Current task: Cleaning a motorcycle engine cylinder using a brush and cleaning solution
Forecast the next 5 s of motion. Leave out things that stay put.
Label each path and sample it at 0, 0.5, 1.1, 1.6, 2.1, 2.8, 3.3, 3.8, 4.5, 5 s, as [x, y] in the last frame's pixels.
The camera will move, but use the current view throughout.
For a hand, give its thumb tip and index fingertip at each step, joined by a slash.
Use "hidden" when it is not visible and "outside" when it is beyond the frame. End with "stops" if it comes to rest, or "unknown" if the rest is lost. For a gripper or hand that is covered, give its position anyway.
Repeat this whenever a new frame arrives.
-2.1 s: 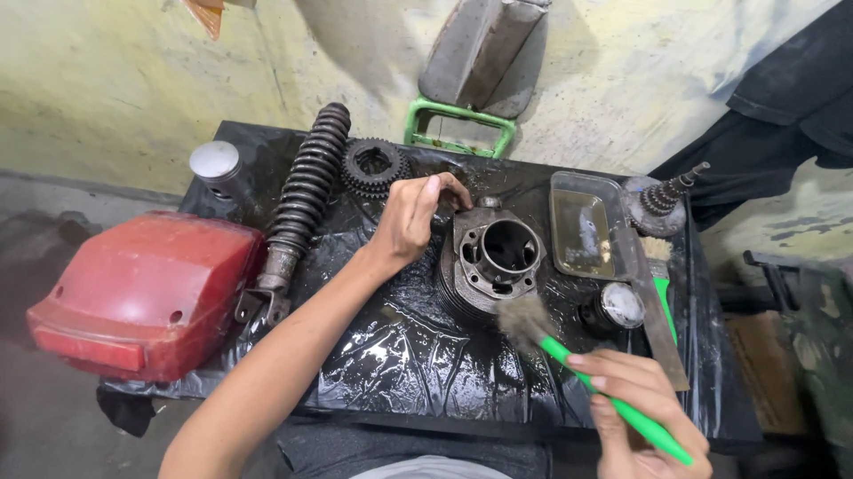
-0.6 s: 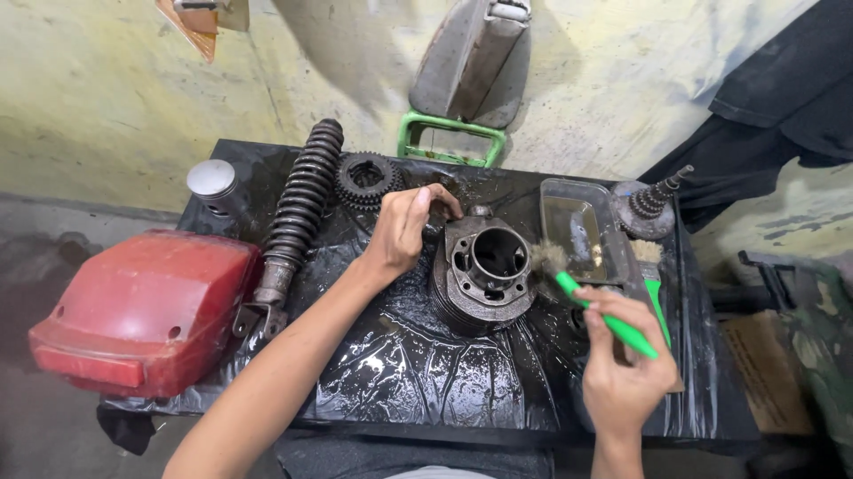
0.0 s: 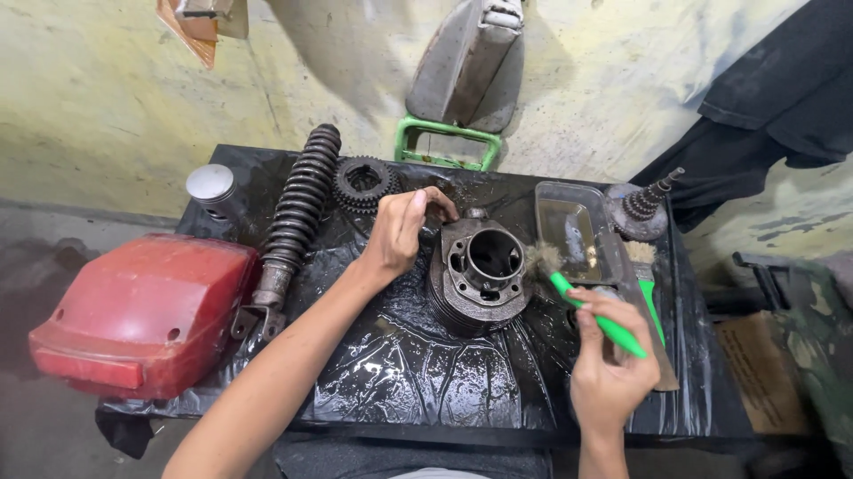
green-handled paintbrush: [573, 294] [567, 362] [572, 307] [570, 356] [557, 264] [582, 325] [547, 217] [518, 180] [519, 184] [499, 169]
left hand: [421, 193]/[455, 220] [423, 191]/[457, 218] [422, 193]/[456, 218] [425, 192]/[457, 218] [427, 191]/[458, 216] [427, 192]/[458, 218] [420, 193]/[454, 210] [400, 183]/[436, 193] [422, 152]/[456, 186] [494, 69]/[479, 128]
right hand: [588, 310]/[587, 313] [581, 365]/[586, 368] [579, 310]/[581, 308] [587, 359]/[591, 358] [570, 265]/[571, 265] [596, 328]/[603, 327] [558, 219]/[588, 198] [543, 160]/[559, 146] [544, 154]/[559, 135] [507, 135]/[507, 123]

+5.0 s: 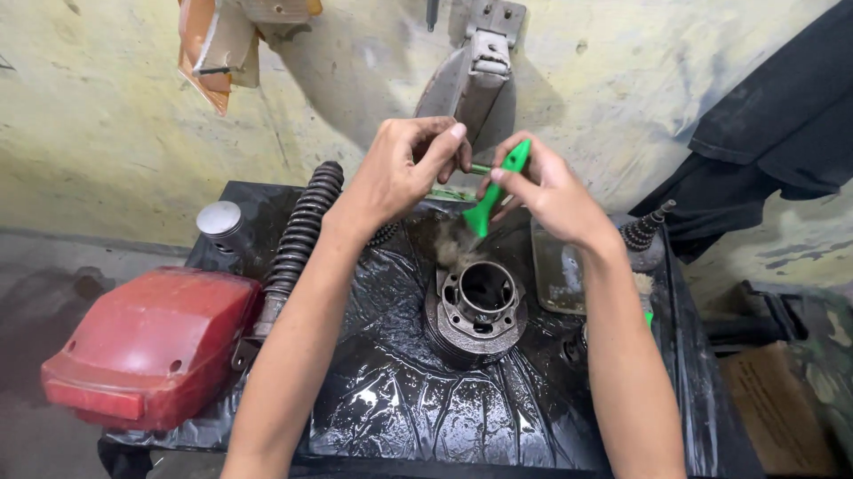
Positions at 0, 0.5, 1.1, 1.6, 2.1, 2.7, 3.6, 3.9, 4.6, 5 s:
green-handled paintbrush: [485, 206] [483, 199] [493, 205] [474, 216] [494, 205] [486, 200] [467, 223] [480, 212] [489, 216] [486, 208]
left hand: [468, 121]/[458, 172] [475, 148]/[463, 145] [488, 152]/[457, 173] [481, 166]/[479, 164] [483, 181]/[476, 170] [479, 164]/[491, 133] [492, 183]/[497, 163] [490, 184]/[491, 169] [486, 210]/[491, 197] [547, 380]/[515, 344]
right hand: [491, 175]/[492, 164] [498, 169]/[502, 155] [498, 176]/[502, 162] [485, 187]/[486, 171] [507, 174]/[510, 159] [496, 176]/[502, 168] [486, 187]/[493, 175] [501, 182]/[509, 169] stops

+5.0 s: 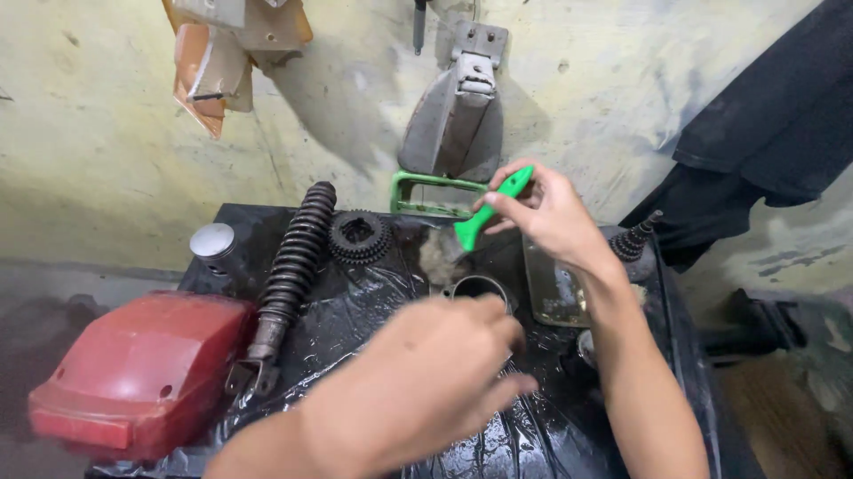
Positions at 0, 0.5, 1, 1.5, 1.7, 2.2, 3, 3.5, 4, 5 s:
green-handled paintbrush: [476, 224] [463, 240] [478, 227] [489, 226] [476, 228] [485, 222] [479, 230] [479, 231] [472, 228] [503, 221]
silver-topped metal piston: [582, 351] [591, 353] [592, 351] [573, 402] [515, 376] [380, 282] [379, 296] stops
left hand: [540, 393]/[507, 357] [599, 394]/[578, 338] [614, 384]/[578, 329] [585, 436]/[544, 375] [540, 406]/[488, 335] [402, 296]/[354, 275] [422, 229]/[387, 226] [418, 123]/[426, 152] [438, 160]/[415, 182] [450, 192]/[419, 204]
right hand: [487, 201]/[494, 188] [470, 219]/[476, 206] [486, 206]/[495, 196] [494, 206]/[501, 195] [485, 206]/[495, 197] [497, 204]/[495, 187] [490, 205]/[490, 188] [491, 203]/[492, 188] [486, 201]/[489, 188] [510, 190]/[520, 180]

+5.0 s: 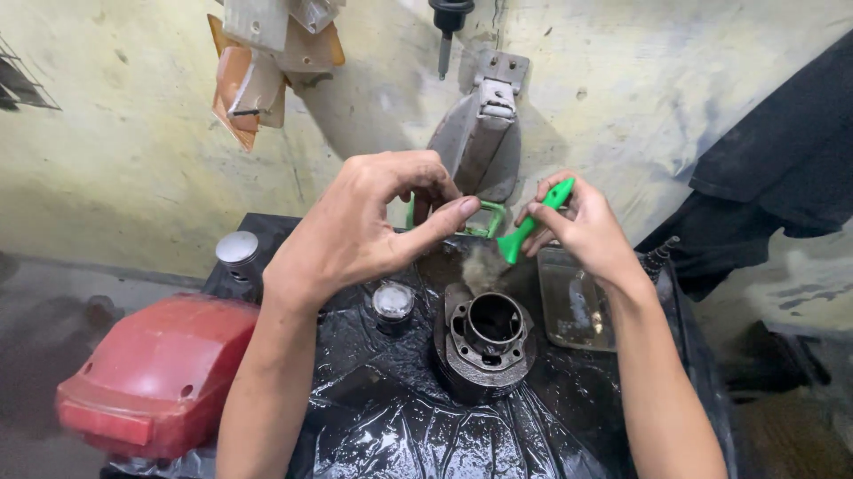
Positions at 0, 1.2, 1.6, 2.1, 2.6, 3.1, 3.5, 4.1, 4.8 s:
green-handled paintbrush: [518, 237] [514, 243] [521, 239] [518, 244] [498, 248] [517, 243] [502, 244] [500, 248] [485, 259]
silver-topped metal piston: [393, 305] [393, 305] [393, 305] [399, 302] [409, 289] [413, 294] [417, 283] stops
left hand: [475, 204]/[445, 214] [485, 202]/[460, 207] [485, 206]/[464, 213] [424, 300]/[408, 279] [407, 317]/[410, 271] [413, 319]/[414, 275] [413, 304]/[408, 266] stops
right hand: [526, 207]/[537, 198] [520, 207]/[532, 200] [532, 205]/[539, 195] [533, 214]/[539, 205] [512, 214]/[515, 203] [529, 211]/[535, 200] [515, 212]/[518, 200] [517, 216]/[519, 204] [503, 219]/[506, 207]

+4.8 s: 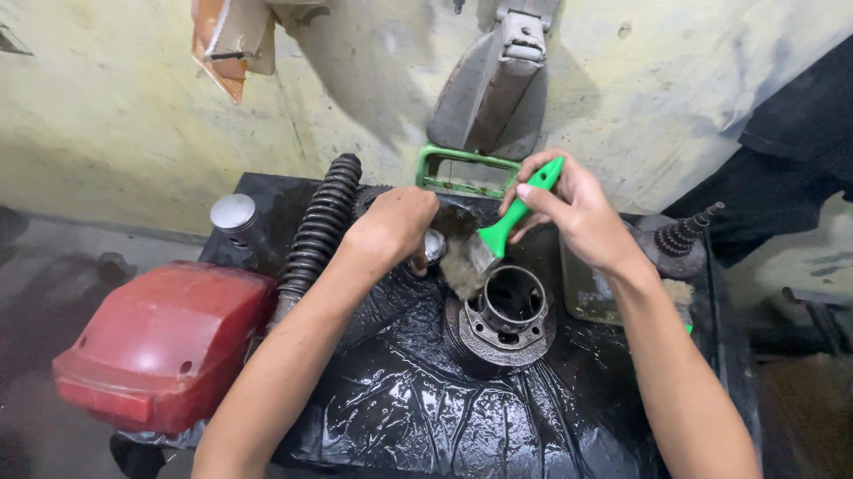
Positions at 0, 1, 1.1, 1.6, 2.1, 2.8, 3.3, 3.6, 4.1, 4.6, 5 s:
green-handled paintbrush: [503, 229] [522, 214] [527, 211] [529, 216] [518, 215] [536, 216] [550, 204] [540, 216] [538, 215] [537, 215] [554, 212]
left hand: [420, 271]/[416, 229] [418, 275]/[412, 232] [418, 274]/[413, 230] [424, 265]/[416, 224] [423, 258]/[416, 221] [442, 250]/[431, 216] [544, 219]/[526, 227] [501, 223]/[495, 249] [455, 232]/[462, 265] [426, 225]/[447, 262] [419, 223]/[441, 263]
right hand: [525, 184]/[529, 169] [547, 175]/[555, 162] [547, 175]/[555, 161] [551, 178]/[559, 166] [540, 182]/[546, 168] [556, 178]/[562, 165] [557, 181]/[562, 169] [561, 181]/[563, 169] [557, 181]/[558, 170] [561, 176]/[566, 164] [572, 174]/[576, 161]

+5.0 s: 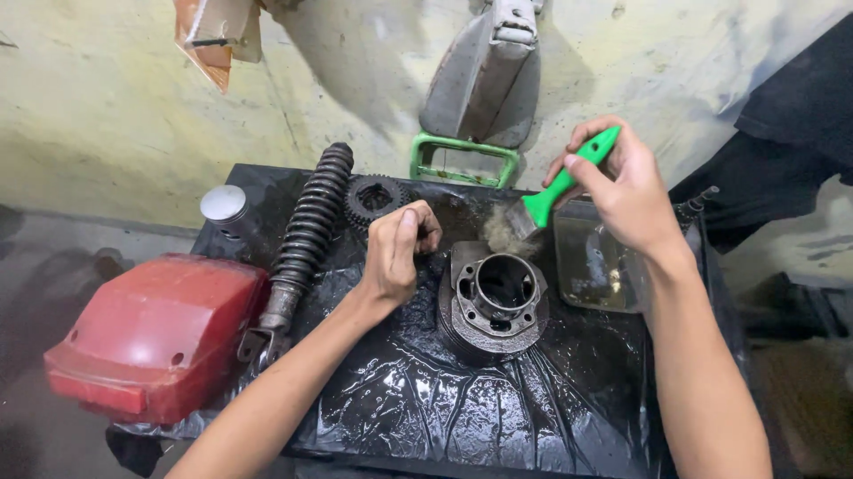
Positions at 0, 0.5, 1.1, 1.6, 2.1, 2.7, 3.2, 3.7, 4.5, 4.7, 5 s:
green-handled paintbrush: [548, 198] [521, 201] [547, 198] [482, 237] [521, 299] [543, 300] [565, 287] [557, 286] [569, 295] [527, 294] [544, 301]
left hand: [411, 211]/[435, 251] [406, 205]/[431, 253] [397, 203]/[425, 245] [381, 202]/[416, 244] [378, 201]/[415, 242] [383, 204]/[417, 246] [390, 207]/[422, 250] [393, 212]/[423, 255] [393, 219]/[424, 257] stops
right hand: [566, 160]/[570, 146] [547, 165]/[552, 152] [562, 159]/[570, 146] [502, 217]/[499, 203] [530, 275]/[518, 269] [549, 272]/[539, 271] [575, 260]/[561, 258] [569, 261]/[556, 261] [571, 272]/[560, 275] [551, 276]/[536, 273] [567, 279]/[556, 280]

